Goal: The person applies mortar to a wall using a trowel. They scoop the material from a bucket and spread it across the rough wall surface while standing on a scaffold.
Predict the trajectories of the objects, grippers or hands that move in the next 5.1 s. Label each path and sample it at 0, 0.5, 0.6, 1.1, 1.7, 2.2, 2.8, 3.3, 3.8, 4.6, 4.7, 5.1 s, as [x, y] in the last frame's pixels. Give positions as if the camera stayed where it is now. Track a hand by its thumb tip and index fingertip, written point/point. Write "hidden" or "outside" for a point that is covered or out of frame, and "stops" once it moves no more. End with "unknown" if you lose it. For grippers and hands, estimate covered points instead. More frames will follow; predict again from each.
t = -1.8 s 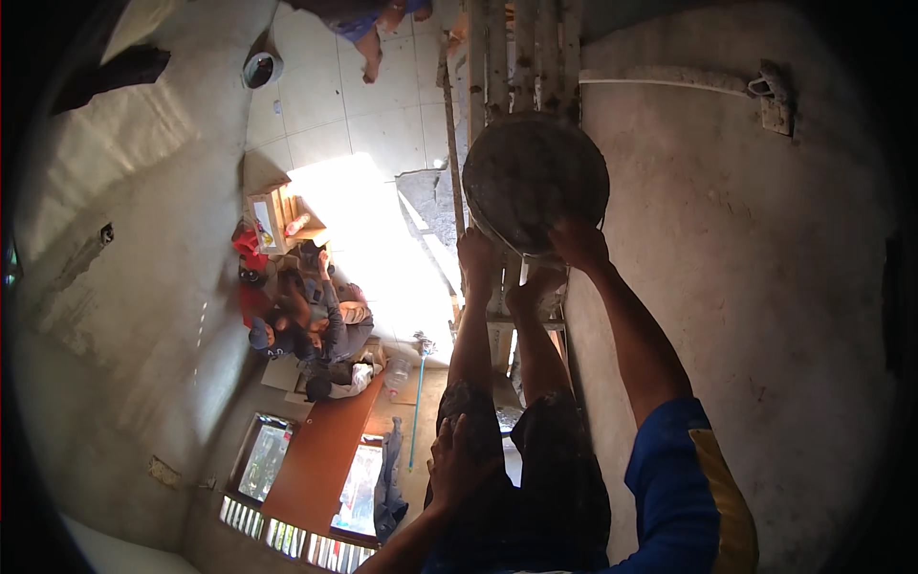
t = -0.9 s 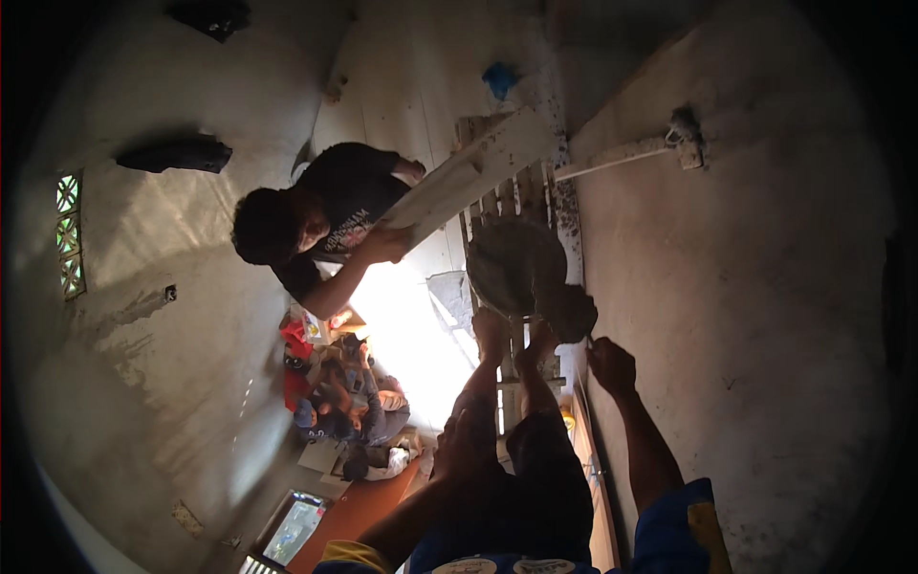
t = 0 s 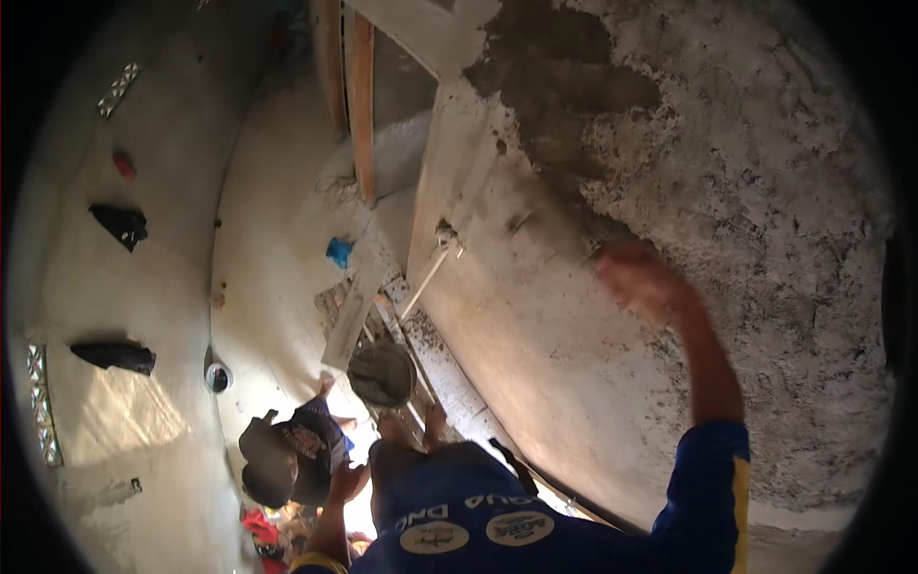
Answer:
pointed metal trowel with wooden handle: [585, 234] [596, 220] [609, 231] [607, 189] [590, 181] [697, 155] [634, 185] [706, 145] [611, 80] [415, 374] [395, 361] [404, 379]
left hand: [362, 466]/[351, 461] [365, 471]/[358, 468] [355, 480]/[350, 477] [358, 464]/[352, 461] [369, 492]/[360, 488] [361, 484]/[354, 481] [356, 500]/[352, 500] [346, 473]/[346, 475] [355, 463]/[349, 458] [439, 491]/[407, 478] [440, 492]/[409, 481] [445, 495]/[415, 487]
right hand: [602, 272]/[594, 275] [624, 234]/[628, 238] [647, 235]/[647, 243] [667, 233]/[668, 230] [608, 200]/[611, 205] [717, 208]/[731, 200] [646, 206]/[643, 211] [726, 199]/[733, 195] [697, 134]/[677, 146] [438, 370]/[441, 369] [412, 354]/[414, 354] [414, 378]/[415, 378]

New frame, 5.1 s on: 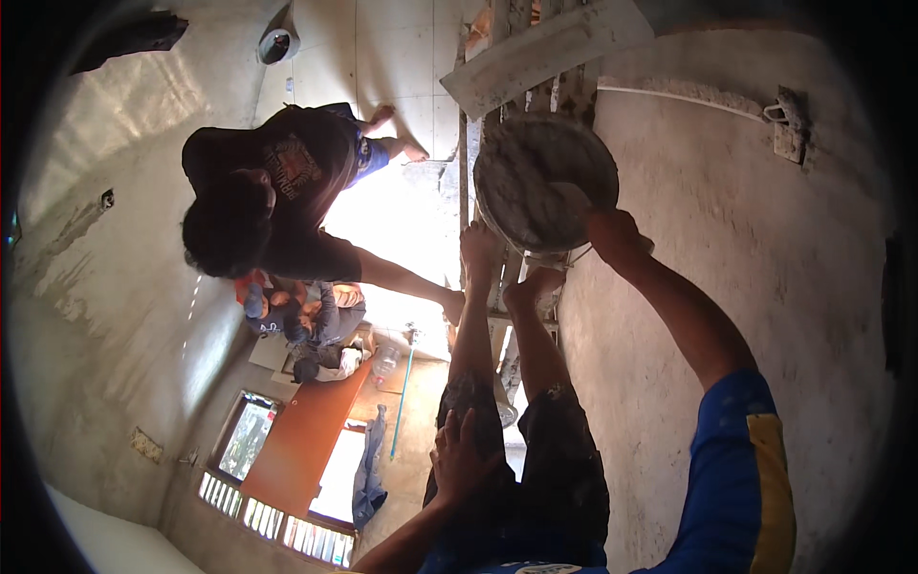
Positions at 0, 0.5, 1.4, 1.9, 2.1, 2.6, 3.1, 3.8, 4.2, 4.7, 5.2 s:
pointed metal trowel with wooden handle: [571, 204] [567, 192] [609, 292] hidden hidden hidden hidden hidden hidden hidden hidden
left hand: [499, 454]/[468, 409] [491, 453]/[460, 403] [480, 253]/[467, 248] [429, 376]/[408, 329] [402, 375]/[385, 334] [383, 389]/[371, 363] [387, 340]/[379, 311] [335, 401]/[326, 382] [379, 397]/[370, 360] [354, 433]/[343, 415] [411, 428]/[400, 402]
right hand: [589, 219]/[589, 219] [585, 220]/[584, 214] [654, 342]/[657, 327] unknown

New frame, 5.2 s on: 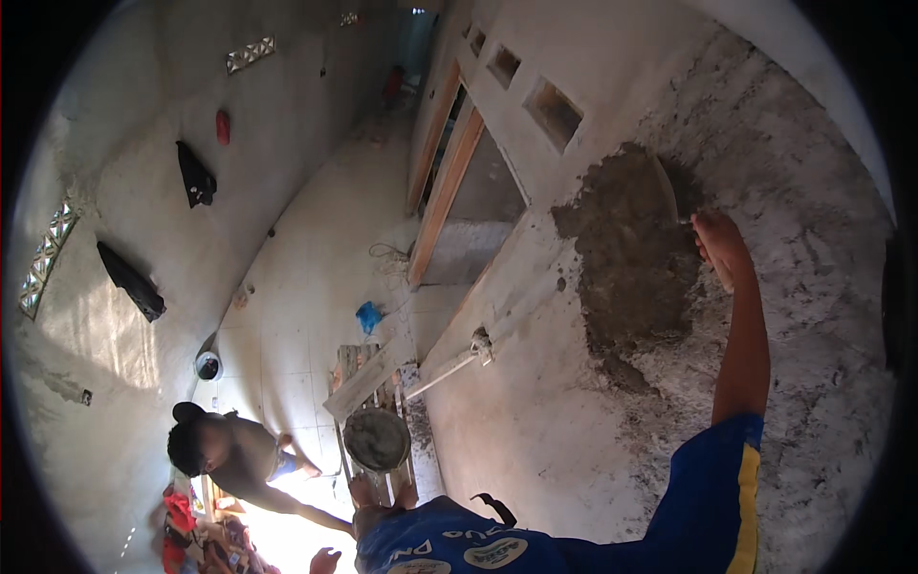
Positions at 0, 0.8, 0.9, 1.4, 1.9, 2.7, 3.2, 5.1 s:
pointed metal trowel with wooden handle: [668, 198] [614, 204] [612, 196] [678, 252] [699, 293] [587, 369] [668, 396] [428, 493]
left hand: [339, 549]/[330, 544] [318, 547]/[311, 543] [318, 552]/[310, 549] [326, 524]/[320, 515] [316, 514]/[313, 510] [350, 481]/[345, 470] [311, 523]/[304, 515] [383, 548]/[372, 528]
right hand: [694, 212]/[697, 231] [619, 216]/[615, 227] [617, 222]/[616, 233] [693, 270]/[690, 282] [727, 326]/[732, 324] [595, 394]/[601, 396] [676, 432]/[681, 429] [451, 518]/[456, 514]

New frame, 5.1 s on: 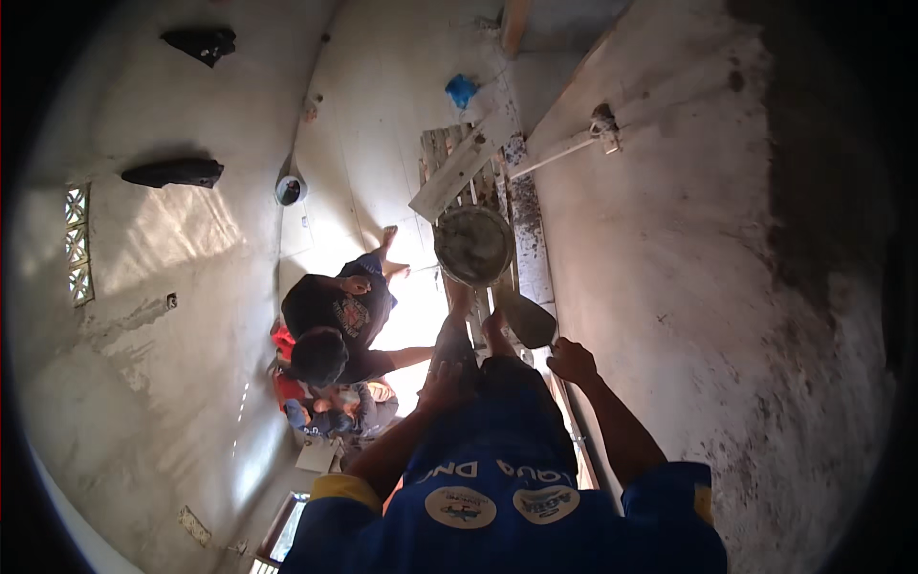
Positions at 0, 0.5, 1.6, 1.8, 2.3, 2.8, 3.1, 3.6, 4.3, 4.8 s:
pointed metal trowel with wooden handle: [531, 324] [467, 285] [485, 273] [477, 266] [495, 266] [502, 270] [512, 278] [715, 86] hidden hidden
left hand: [472, 395]/[463, 368] [468, 401]/[453, 376] [474, 412]/[457, 384] [475, 412]/[459, 383] [478, 402]/[461, 377] [476, 388]/[459, 363] [475, 373]/[462, 348] [433, 332]/[425, 325] [425, 312]/[420, 301] [408, 324]/[402, 319]
right hand: [553, 362]/[560, 354] [494, 304]/[494, 293] [490, 284]/[494, 280] [471, 277]/[475, 277] [491, 282]/[497, 282] [509, 294]/[518, 296] [530, 304]/[536, 303] [810, 232]/[788, 223] unknown

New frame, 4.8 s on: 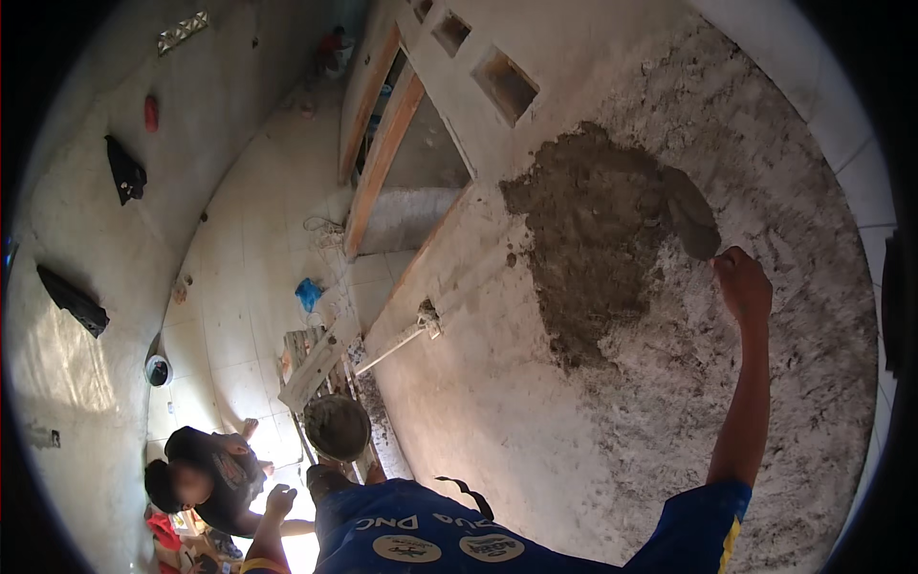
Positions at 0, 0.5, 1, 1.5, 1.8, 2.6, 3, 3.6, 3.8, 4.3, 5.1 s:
pointed metal trowel with wooden handle: [694, 224] [580, 152] [610, 186] [662, 194] [555, 134] [689, 233] [680, 233] [430, 448] [395, 467] [323, 480] [298, 425]
round dark mortar bucket: [336, 428] [336, 428] [336, 428] [336, 428] [336, 428] [336, 428] [336, 428] [336, 428] [336, 428] [336, 428] [325, 412]
left hand: [295, 491]/[287, 489] [306, 496]/[300, 488] [304, 519]/[299, 514] [296, 487]/[290, 481] [295, 505]/[291, 502] [297, 500]/[297, 504] [286, 482]/[280, 477] [340, 518]/[332, 507] [344, 542]/[329, 525] [337, 566]/[320, 545] [314, 523]/[295, 508]
right hand: [715, 260]/[724, 265] [616, 170]/[612, 185] [634, 204]/[633, 215] [689, 227]/[697, 231] [618, 172]/[604, 184] [700, 248]/[694, 258] [697, 272]/[684, 285] [442, 474]/[445, 478] [412, 497]/[417, 493] [346, 484]/[344, 480] [327, 440]/[324, 434]

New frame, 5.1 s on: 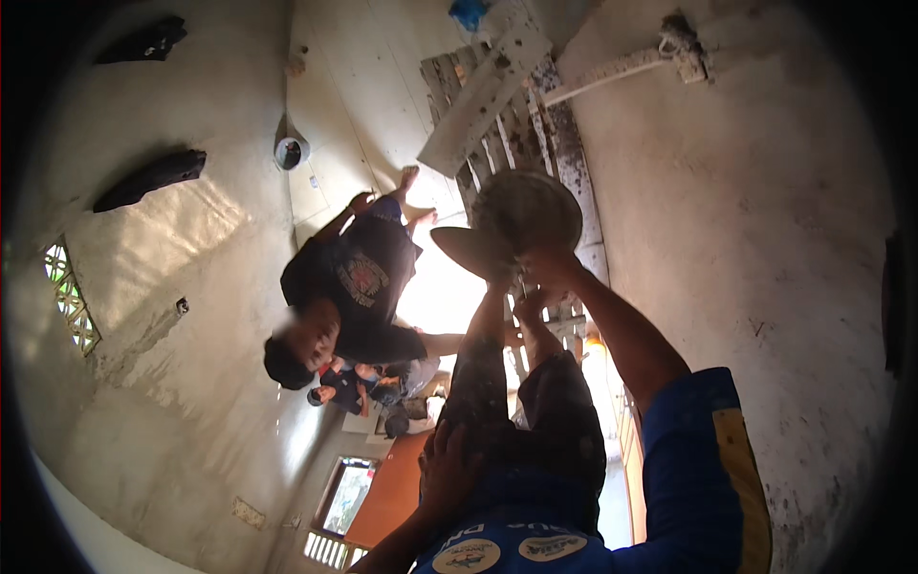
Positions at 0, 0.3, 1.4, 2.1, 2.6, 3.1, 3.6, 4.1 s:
pointed metal trowel with wooden handle: [480, 253] [530, 294] [732, 471] [636, 470] [820, 501] [861, 420] hidden hidden
round dark mortar bucket: [526, 222] [584, 295] [640, 485] [626, 478] [625, 481] [629, 474] [642, 456] [639, 460]
left hand: [480, 460]/[459, 431] [513, 437]/[508, 417] [570, 500]/[550, 478] [570, 516]/[558, 493] [566, 518]/[553, 499] [572, 508]/[557, 489] [586, 485]/[569, 474] [573, 498]/[564, 475]
right hand: [526, 284]/[521, 269] [552, 348]/[560, 315] [684, 524]/[689, 502] [658, 489]/[667, 477] [801, 532]/[799, 521] [842, 455]/[841, 447] unknown

